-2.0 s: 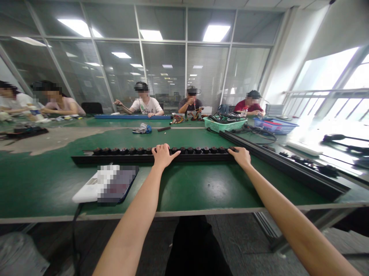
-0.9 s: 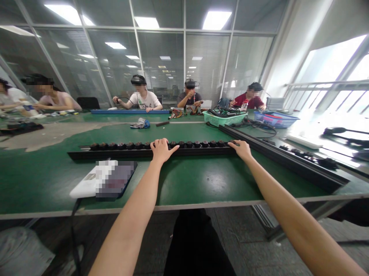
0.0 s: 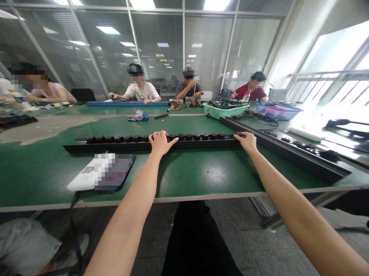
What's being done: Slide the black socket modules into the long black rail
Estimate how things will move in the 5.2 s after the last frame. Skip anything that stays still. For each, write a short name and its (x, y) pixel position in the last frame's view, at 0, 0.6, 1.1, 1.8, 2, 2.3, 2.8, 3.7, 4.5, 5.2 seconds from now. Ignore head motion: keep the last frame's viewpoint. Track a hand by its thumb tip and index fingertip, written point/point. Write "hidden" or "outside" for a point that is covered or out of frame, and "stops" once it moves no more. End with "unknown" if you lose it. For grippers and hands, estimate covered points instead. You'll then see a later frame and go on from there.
black socket module: (238, 136) (239, 136) (239, 136) (240, 136) (240, 136) (242, 136) (242, 136) (243, 136) (245, 136) (246, 136)
right hand: (233, 134)/(237, 135) (234, 135)/(238, 134) (235, 134)/(238, 134) (234, 133)/(239, 134) (235, 134)/(239, 134) (237, 134)/(241, 133) (238, 135)/(241, 134) (238, 135)/(241, 134) (241, 135)/(243, 134) (242, 135)/(244, 133)

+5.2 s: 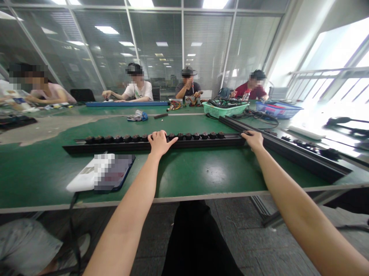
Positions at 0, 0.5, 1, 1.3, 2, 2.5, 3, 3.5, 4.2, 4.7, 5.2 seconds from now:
black socket module: (246, 135) (252, 136) (257, 139) stops
right hand: (242, 134)/(244, 132) (246, 136)/(249, 135) (245, 139)/(253, 137) (253, 133)/(254, 131) (219, 135)/(212, 134) (220, 135)/(214, 134) (221, 135)/(215, 133) (222, 134)/(215, 134) (223, 135)/(216, 135) stops

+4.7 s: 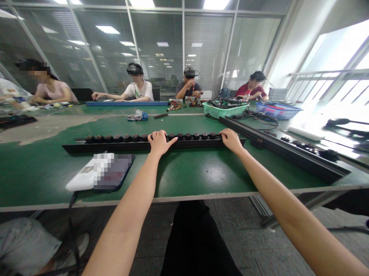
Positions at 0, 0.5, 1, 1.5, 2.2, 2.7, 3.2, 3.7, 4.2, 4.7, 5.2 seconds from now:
right hand: (223, 135)/(217, 136) (224, 135)/(218, 136) (225, 135)/(218, 135) (226, 135)/(220, 135) (227, 135)/(220, 135) (227, 135)/(223, 130) (227, 135)/(224, 131) stops

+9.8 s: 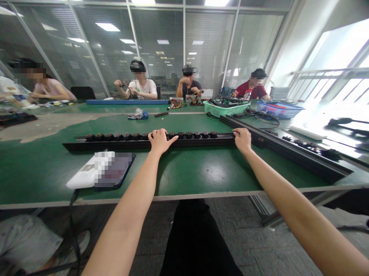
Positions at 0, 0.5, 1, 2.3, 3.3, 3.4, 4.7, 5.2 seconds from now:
black socket module: (237, 135) (238, 135) (238, 135) (240, 134) (243, 135) (244, 135) (250, 135) (249, 137)
right hand: (235, 133)/(231, 131) (236, 133)/(231, 131) (237, 133)/(232, 132) (239, 133)/(235, 132) (241, 133)/(237, 131) (242, 133)/(237, 131) (249, 133)/(244, 131) (248, 137)/(243, 136)

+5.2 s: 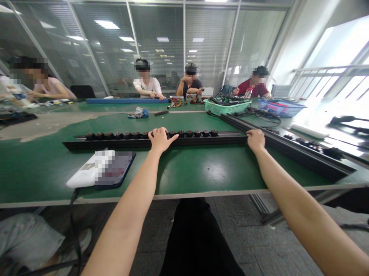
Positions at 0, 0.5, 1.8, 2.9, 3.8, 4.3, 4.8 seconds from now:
black socket module: (251, 136) hidden (272, 149) stops

